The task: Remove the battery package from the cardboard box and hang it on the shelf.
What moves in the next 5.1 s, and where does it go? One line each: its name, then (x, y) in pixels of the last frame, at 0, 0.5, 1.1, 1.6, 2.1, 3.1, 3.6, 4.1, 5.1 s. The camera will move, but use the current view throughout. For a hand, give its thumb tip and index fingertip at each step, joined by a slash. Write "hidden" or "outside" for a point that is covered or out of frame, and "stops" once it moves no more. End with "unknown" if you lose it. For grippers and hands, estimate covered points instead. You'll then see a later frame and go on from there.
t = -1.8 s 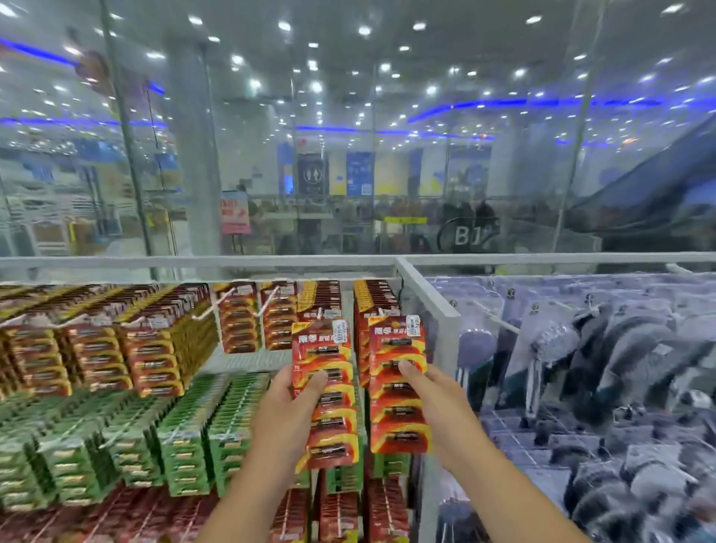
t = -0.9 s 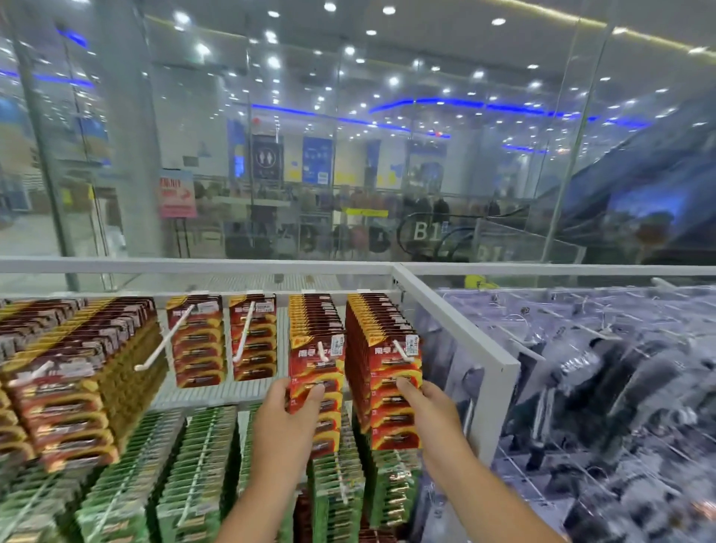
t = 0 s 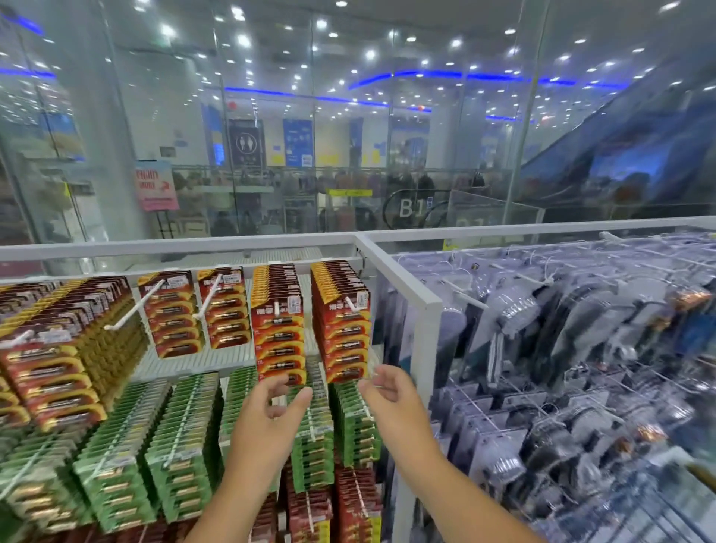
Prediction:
red battery pack: hidden hidden outside outside outside outside outside (359, 492) (293, 377)
red battery pack: hidden hidden outside outside outside outside outside (486, 473) (362, 368)
left hand: (307, 381)/(289, 373) (443, 453)/(430, 439) outside outside outside outside outside (398, 479)/(399, 468) (280, 351)/(282, 342)
right hand: (359, 377)/(369, 366) (498, 458)/(498, 444) outside outside outside outside outside (483, 457)/(469, 449) (365, 344)/(358, 345)

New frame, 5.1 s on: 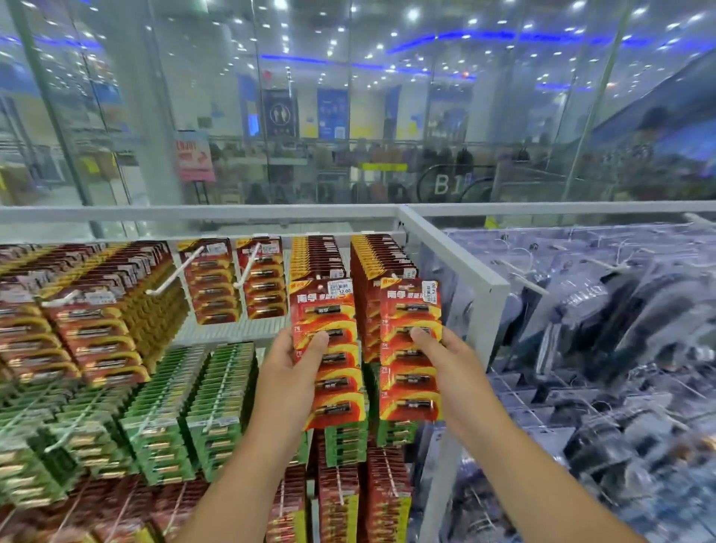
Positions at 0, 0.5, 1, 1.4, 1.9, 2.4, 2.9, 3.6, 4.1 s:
red battery pack: (328, 353) (324, 346) (322, 327) (330, 307) stops
red battery pack: (409, 350) (404, 345) (394, 322) (388, 324) (393, 316) stops
left hand: (322, 327)/(324, 318) (320, 317)/(319, 308) (313, 313)/(300, 315) (303, 351)/(287, 339) (369, 438)/(362, 419) (545, 540)/(528, 521) outside outside outside
right hand: (412, 325)/(404, 325) (408, 325)/(401, 323) (401, 311)/(404, 312) (394, 343)/(410, 333) (432, 451)/(439, 431) outside outside outside outside

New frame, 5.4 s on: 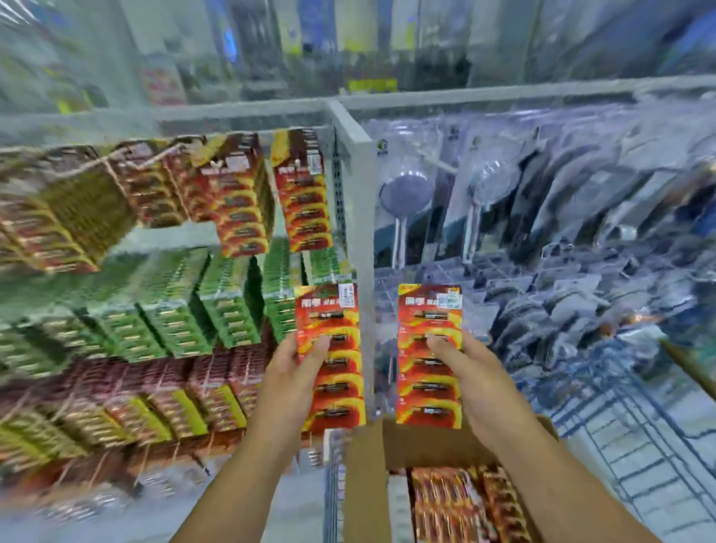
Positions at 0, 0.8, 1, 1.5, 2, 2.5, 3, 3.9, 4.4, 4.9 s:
red battery pack: (330, 356) (234, 268) (238, 246) (238, 238) (147, 258) (129, 254) (145, 258) (182, 207) (197, 200) (197, 200)
red battery pack: (430, 356) (310, 250) (295, 225) (290, 220) (212, 228) (145, 223) (144, 222) (185, 183) (193, 184) (193, 184)
left hand: (326, 336)/(331, 332) (201, 226)/(209, 221) (200, 204)/(208, 203) (191, 193)/(198, 188) (83, 208)/(97, 208) (40, 198)/(58, 202) (52, 203)/(62, 203) (124, 181)/(114, 183) (134, 200)/(117, 202) (139, 245)/(137, 235)
right hand: (431, 336)/(419, 335) (303, 220)/(298, 227) (289, 198)/(286, 205) (283, 194)/(282, 200) (200, 201)/(197, 209) (131, 195)/(130, 201) (132, 194)/(133, 198) (175, 174)/(187, 172) (184, 191)/(202, 186) (180, 258)/(188, 247)

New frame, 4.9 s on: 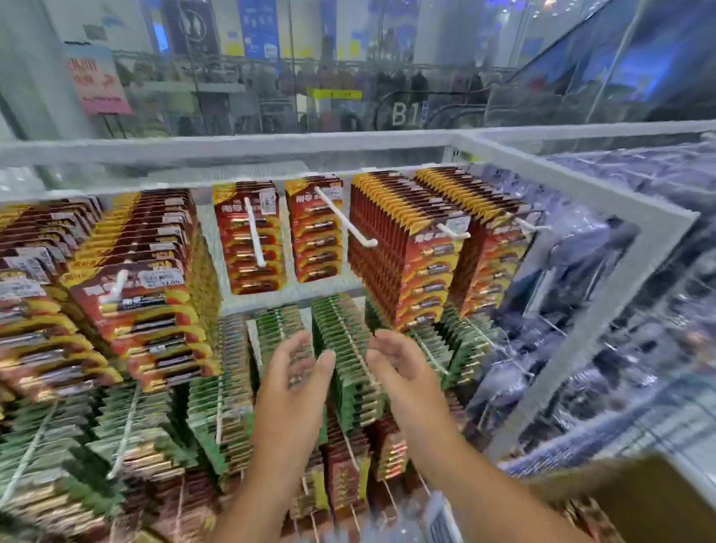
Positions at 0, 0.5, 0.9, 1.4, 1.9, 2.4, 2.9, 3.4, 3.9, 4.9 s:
red battery pack: hidden (552, 534) (552, 534) (552, 534) (560, 533) (554, 538) (563, 541) (584, 509) (471, 481) (273, 352)
red battery pack: hidden hidden (619, 542) (619, 542) (613, 540) outside (627, 542) (713, 511) (685, 455) (398, 338)
left hand: (328, 343)/(312, 325) (555, 435)/(543, 413) (661, 498)/(634, 475) (607, 523)/(582, 508) (577, 542)/(551, 510) outside/(550, 520) (590, 533)/(588, 529) (666, 500)/(629, 489) (596, 496)/(587, 484) (263, 327)/(259, 320)
right hand: (367, 351)/(370, 333) (642, 476)/(636, 457) outside (657, 541)/(661, 542) outside outside (616, 528)/(619, 532) outside/(695, 488) (699, 430)/(668, 427) (403, 297)/(381, 297)

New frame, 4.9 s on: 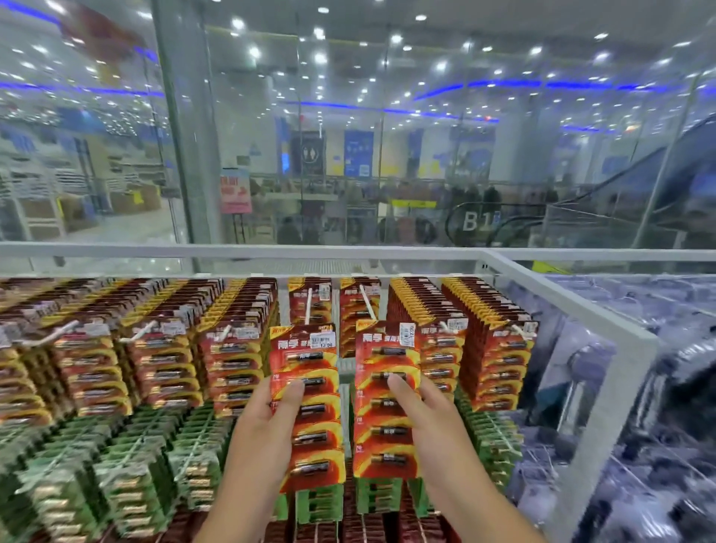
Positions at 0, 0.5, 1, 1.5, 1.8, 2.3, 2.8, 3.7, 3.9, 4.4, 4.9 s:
red battery pack: (307, 408) (307, 402) (309, 396) (311, 387) (316, 353) (312, 325) (309, 317) stops
red battery pack: (387, 399) (382, 394) (378, 393) (377, 385) (366, 353) (359, 324) (360, 318) stops
left hand: (294, 368)/(294, 366) (296, 362)/(298, 365) (301, 358)/(300, 361) (302, 346)/(302, 347) (309, 338)/(307, 335) (307, 319)/(297, 321) (314, 364)/(299, 357) outside/(526, 516) outside outside outside
right hand: (392, 367)/(380, 367) (389, 353)/(384, 349) (383, 349)/(387, 347) (376, 357)/(372, 358) (364, 344)/(362, 341) (357, 314)/(359, 316) (338, 359)/(367, 346) outside outside outside outside

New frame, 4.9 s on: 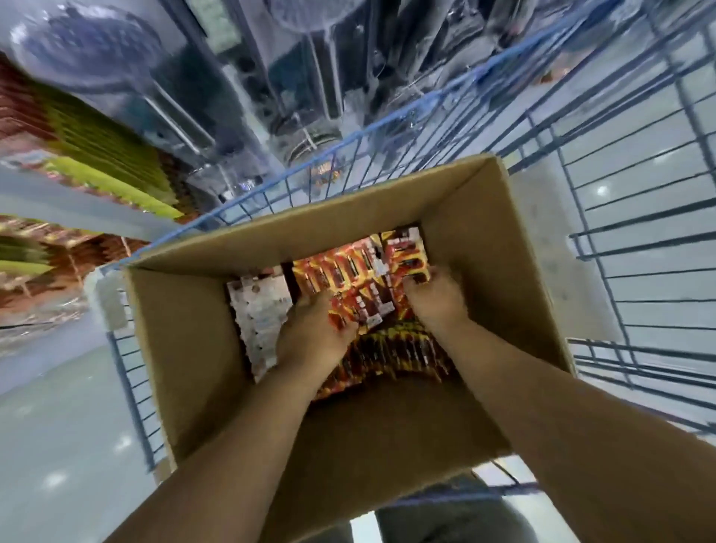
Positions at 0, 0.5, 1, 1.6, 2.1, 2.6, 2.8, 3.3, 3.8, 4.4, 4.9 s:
red battery pack: (350, 310) (347, 316) (323, 310) (78, 390) hidden hidden hidden hidden hidden hidden hidden
red battery pack: (409, 271) (406, 264) (404, 275) (289, 320) hidden hidden hidden hidden hidden hidden hidden
left hand: (356, 316)/(327, 284) (338, 337)/(317, 302) (338, 308)/(325, 298) outside/(59, 354) unknown
right hand: (405, 272)/(426, 272) (390, 279)/(425, 264) (396, 265)/(403, 264) (249, 331)/(250, 307) unknown

